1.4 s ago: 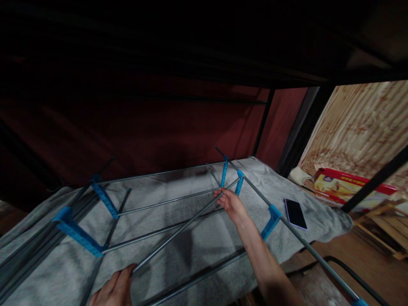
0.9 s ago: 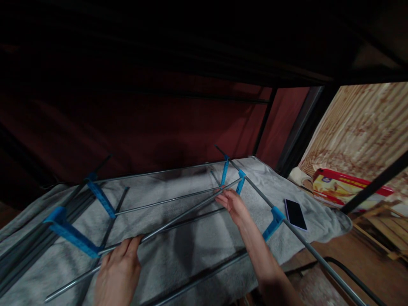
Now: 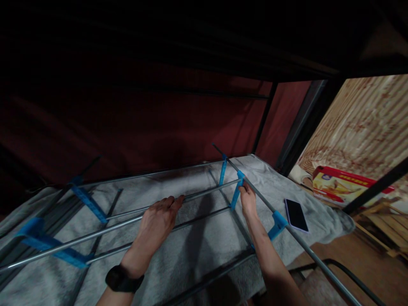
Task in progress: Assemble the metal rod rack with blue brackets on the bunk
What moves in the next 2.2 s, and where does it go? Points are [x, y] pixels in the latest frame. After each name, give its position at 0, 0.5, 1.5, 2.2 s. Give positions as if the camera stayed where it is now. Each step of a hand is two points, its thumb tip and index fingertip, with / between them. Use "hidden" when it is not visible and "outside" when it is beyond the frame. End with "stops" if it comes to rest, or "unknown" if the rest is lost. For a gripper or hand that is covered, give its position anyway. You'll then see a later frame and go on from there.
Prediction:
grey metal rod: [156, 212] [157, 208] [161, 213] [165, 218]
left hand: [171, 209]/[183, 198] [179, 204]/[183, 197] [140, 227]/[153, 203] unknown
right hand: [240, 187]/[238, 180] [241, 188]/[238, 183] [209, 218]/[205, 213] [112, 247]/[88, 244]

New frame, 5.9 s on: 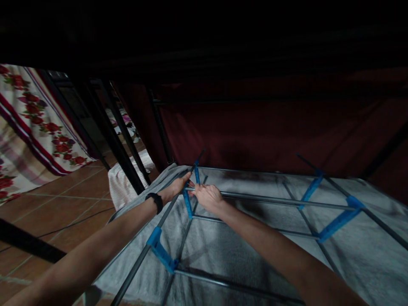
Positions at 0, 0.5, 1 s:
grey metal rod: [265, 199] [263, 198] [251, 196]

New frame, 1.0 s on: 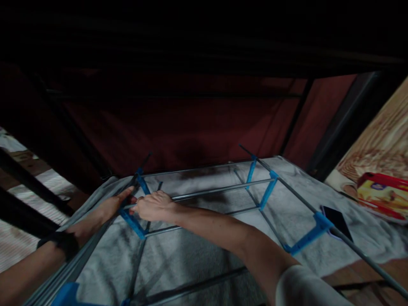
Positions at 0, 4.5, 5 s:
right hand: [128, 211]/[138, 207] [253, 222]/[257, 214] [223, 253]/[221, 247]

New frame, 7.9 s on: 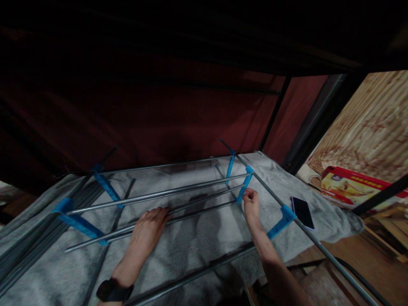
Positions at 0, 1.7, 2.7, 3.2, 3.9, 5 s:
grey metal rod: [167, 213] [181, 204] [186, 205] [187, 204] stops
left hand: [168, 216]/[170, 211] [174, 210]/[181, 200] [58, 238]/[73, 230] [46, 227]/[74, 227] [48, 219]/[70, 226] [59, 217]/[72, 225]
right hand: [245, 196]/[246, 190] [236, 206]/[239, 193] [138, 225]/[121, 223] [96, 235]/[87, 230] [88, 236]/[86, 231] [91, 234]/[87, 228]

